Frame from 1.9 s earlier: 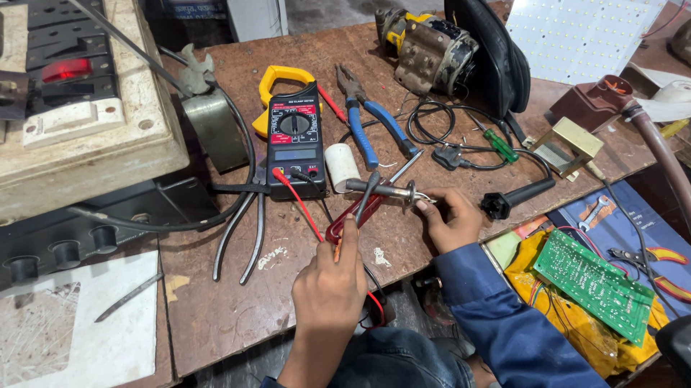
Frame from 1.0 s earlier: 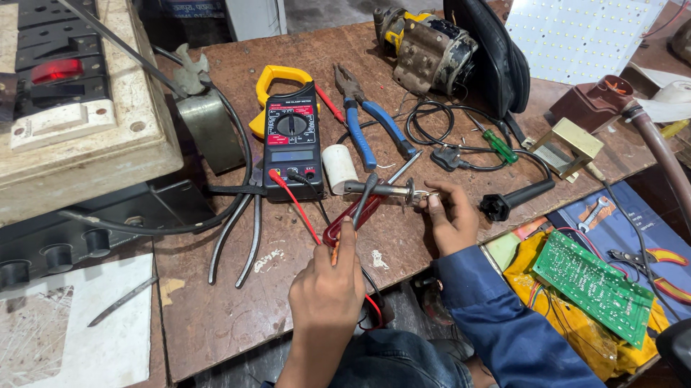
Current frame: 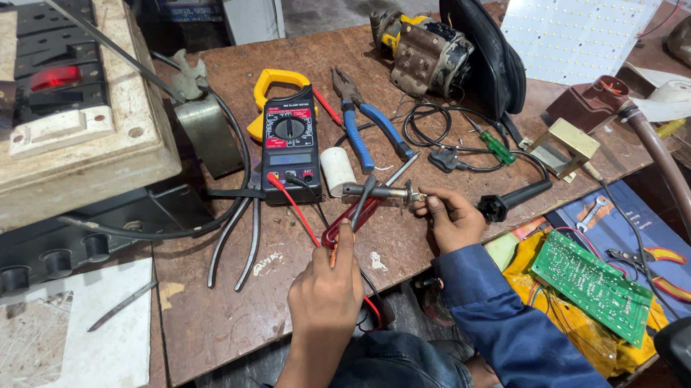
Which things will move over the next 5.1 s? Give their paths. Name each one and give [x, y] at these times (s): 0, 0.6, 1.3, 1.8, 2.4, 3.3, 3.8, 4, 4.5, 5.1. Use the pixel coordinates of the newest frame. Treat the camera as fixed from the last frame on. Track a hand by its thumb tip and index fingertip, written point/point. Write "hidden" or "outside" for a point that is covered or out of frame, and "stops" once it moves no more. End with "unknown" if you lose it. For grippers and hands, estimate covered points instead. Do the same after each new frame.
small file with orange handle: [355, 217] [355, 216] [340, 217] [358, 217] [347, 210] [351, 205] [352, 212] [335, 210] [343, 214] [348, 215]
left hand: [351, 259]/[344, 225] [351, 260]/[343, 225] [341, 266]/[330, 229] [347, 258]/[344, 227] [333, 238]/[335, 216] [344, 236]/[340, 210] [354, 239]/[344, 212] [342, 239]/[331, 214] [352, 244]/[340, 222] [357, 249]/[342, 222]
right hand: [430, 199]/[424, 189] [434, 195]/[426, 196] [430, 194]/[422, 197] [429, 194]/[422, 196] [425, 192]/[424, 193] [414, 198]/[421, 194] stops

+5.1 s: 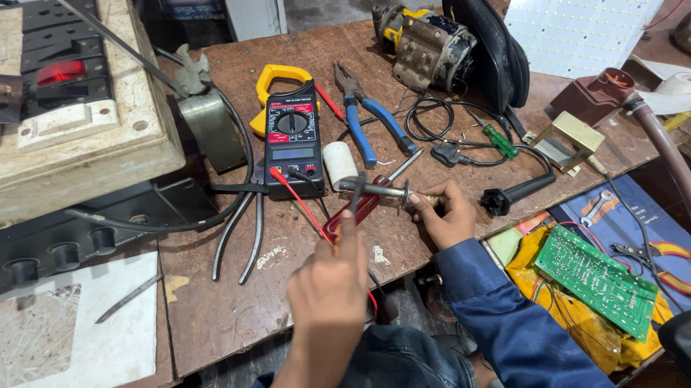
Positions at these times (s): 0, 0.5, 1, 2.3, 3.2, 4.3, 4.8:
metal soldering iron barrel: [387, 191] [388, 191] [387, 190] [389, 187] [385, 166] [390, 180] [402, 187]
small file with orange handle: [351, 210] [376, 216] [386, 217] [340, 206] [345, 207] [355, 207] [356, 205]
left hand: [359, 244]/[345, 217] [379, 255]/[366, 222] [381, 261]/[373, 226] [334, 238]/[329, 211] [341, 239]/[334, 214] [351, 239]/[345, 214] [357, 237]/[348, 214]
right hand: [414, 196]/[424, 196] [413, 196]/[424, 195] [415, 196]/[425, 195] [419, 191]/[426, 195] [403, 190]/[423, 139] [432, 182]/[438, 175] [437, 195]/[445, 189]

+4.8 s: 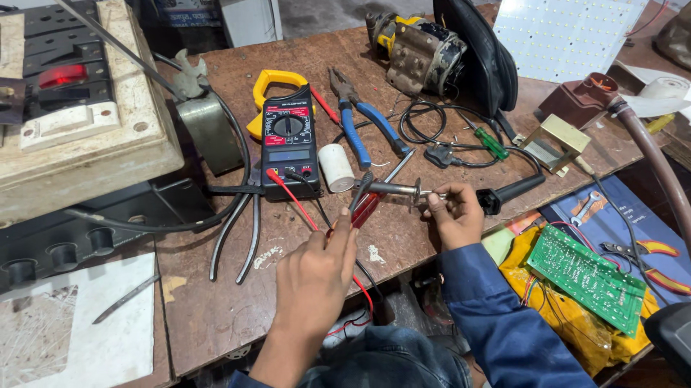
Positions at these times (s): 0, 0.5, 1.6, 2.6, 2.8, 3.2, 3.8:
small file with orange handle: [352, 207] [371, 207] [380, 210] [358, 208] [394, 214] [364, 206] [359, 206]
left hand: [353, 238]/[344, 216] [363, 240]/[360, 211] [360, 257]/[369, 215] [348, 258]/[352, 215] [375, 265]/[382, 221] [355, 261]/[356, 213] [351, 261]/[351, 214]

